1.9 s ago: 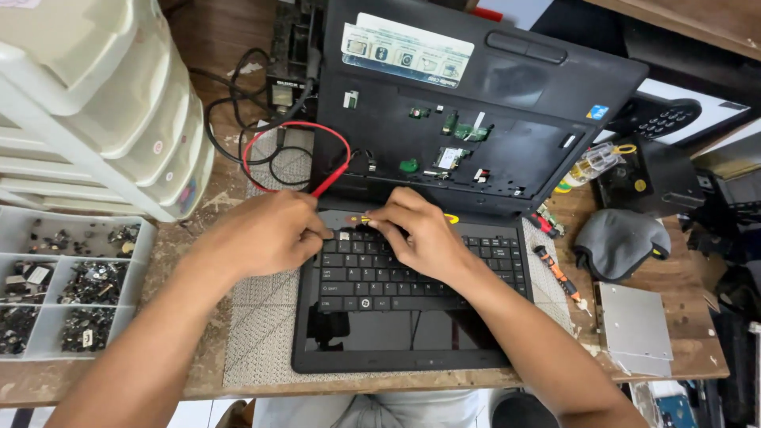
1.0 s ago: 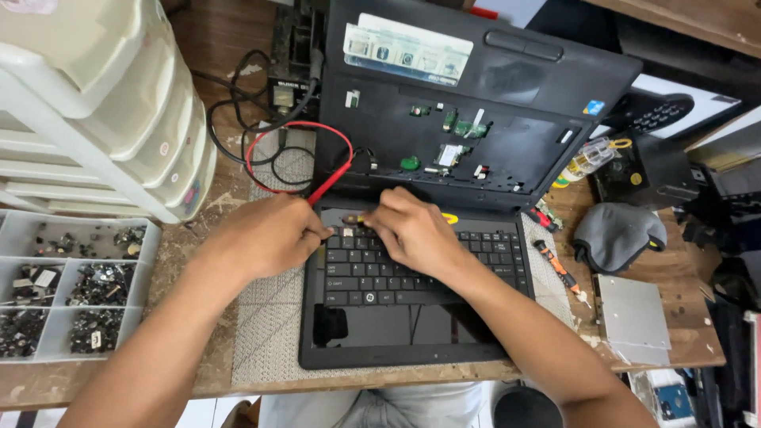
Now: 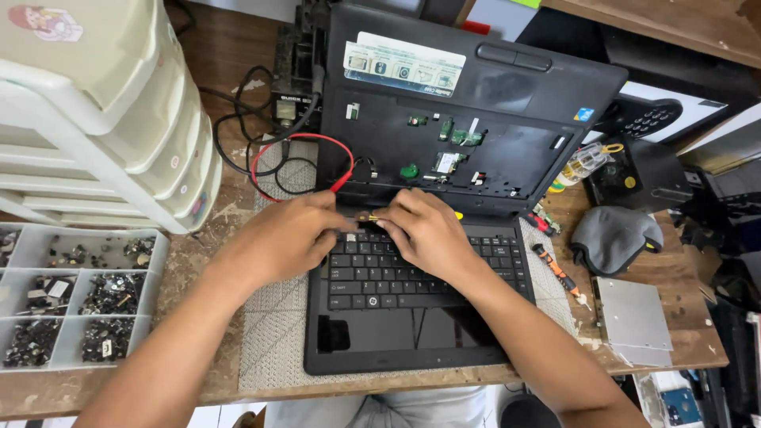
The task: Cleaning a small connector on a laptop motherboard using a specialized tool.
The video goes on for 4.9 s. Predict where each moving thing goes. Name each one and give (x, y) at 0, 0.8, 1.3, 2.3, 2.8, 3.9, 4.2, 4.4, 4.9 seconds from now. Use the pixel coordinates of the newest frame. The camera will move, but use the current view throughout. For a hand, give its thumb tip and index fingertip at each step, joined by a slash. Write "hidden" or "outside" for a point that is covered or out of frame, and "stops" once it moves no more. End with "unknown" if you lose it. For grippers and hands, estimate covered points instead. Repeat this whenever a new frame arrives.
small yellow-handled brush: (375, 218) (382, 226) (397, 218) (398, 213) (392, 211) (405, 194) (401, 202) (402, 203) (396, 211)
left hand: (329, 232)/(347, 233) (350, 217)/(371, 207) (363, 221)/(381, 212) (372, 215)/(374, 199) (372, 220)/(377, 199) (364, 224)/(370, 192) (364, 224)/(378, 207) (356, 227)/(370, 222) (354, 231)/(356, 231)
right hand: (383, 218)/(378, 222) (388, 225)/(387, 226) (394, 220)/(391, 222) (399, 211)/(406, 223) (402, 210)/(409, 231) (415, 198)/(421, 215) (405, 203)/(411, 212) (405, 205)/(410, 212) (400, 211)/(405, 217)

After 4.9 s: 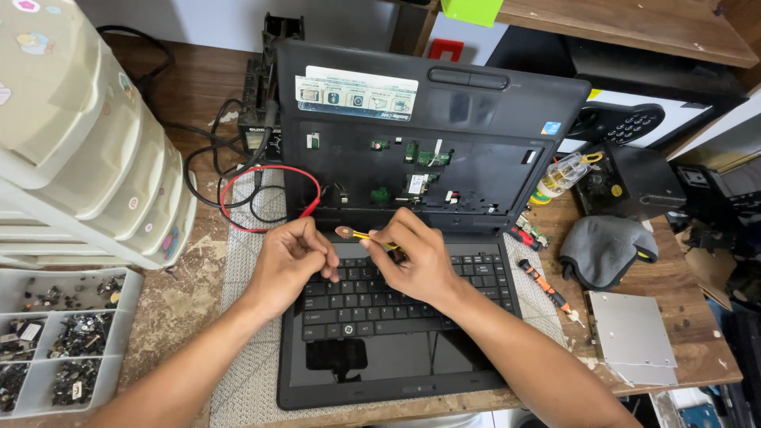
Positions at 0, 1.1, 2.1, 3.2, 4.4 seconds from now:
left hand: (324, 258)/(324, 258) (340, 238)/(347, 227) (333, 248)/(333, 208) (335, 249)/(310, 219) (336, 260)/(318, 228)
right hand: (368, 236)/(373, 242) (368, 234)/(373, 245) (371, 241)/(372, 249) (375, 238)/(381, 252) (374, 244)/(378, 259)

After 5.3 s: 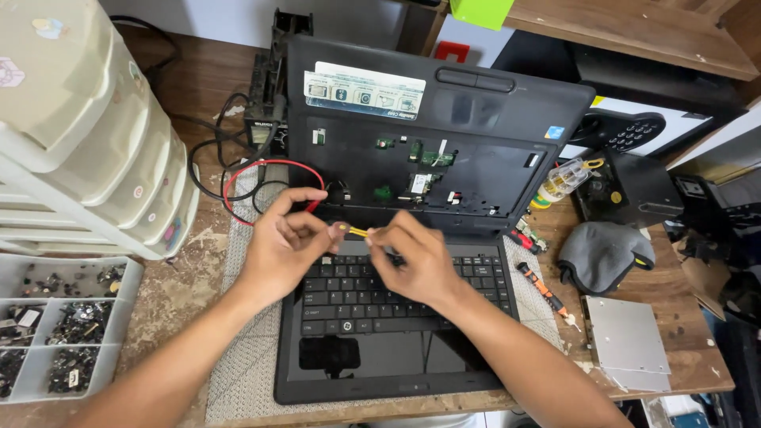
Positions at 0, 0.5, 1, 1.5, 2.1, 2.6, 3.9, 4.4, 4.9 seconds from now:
left hand: (334, 234)/(325, 199) (343, 245)/(335, 202) (336, 239)/(329, 205) (338, 251)/(327, 198) (334, 240)/(321, 200) (338, 247)/(325, 206) (330, 237)/(311, 201) (340, 252)/(324, 210) (337, 251)/(323, 208)

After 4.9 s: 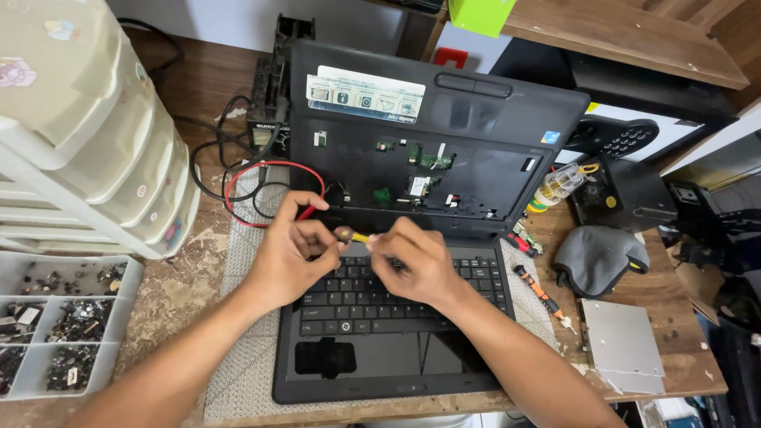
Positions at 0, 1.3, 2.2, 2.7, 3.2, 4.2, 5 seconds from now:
small yellow-handled brush: (363, 239) (368, 231) (361, 233) (372, 225) (368, 237) (366, 231) (365, 240)
left hand: (338, 251)/(325, 209) (345, 236)/(346, 218) (343, 247)/(322, 216) (348, 252)/(323, 221) (340, 239)/(315, 215) (347, 238)/(350, 215) (348, 238)/(347, 219)
right hand: (375, 243)/(376, 258) (376, 235)/(376, 242) (374, 239)/(374, 253) (383, 234)/(383, 246) (381, 237)/(383, 255) (378, 235)/(378, 249) (369, 242)/(376, 250)

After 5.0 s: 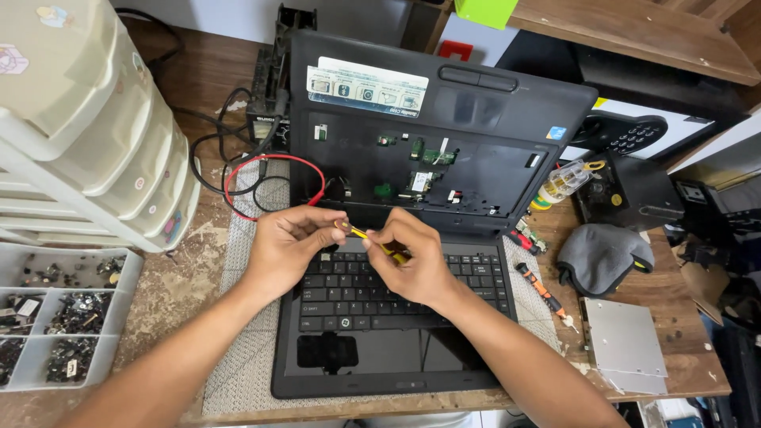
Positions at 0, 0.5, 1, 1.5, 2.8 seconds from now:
small yellow-handled brush: (363, 235) (374, 212) (359, 224) (359, 244) (343, 241)
left hand: (346, 234)/(345, 214) (341, 236)/(340, 191) (340, 236)/(330, 215) (337, 244)/(347, 228) (303, 238)/(314, 234)
right hand: (367, 238)/(374, 246) (383, 219)/(384, 234) (372, 229)/(372, 239) (350, 244)/(337, 234) (350, 242)/(344, 237)

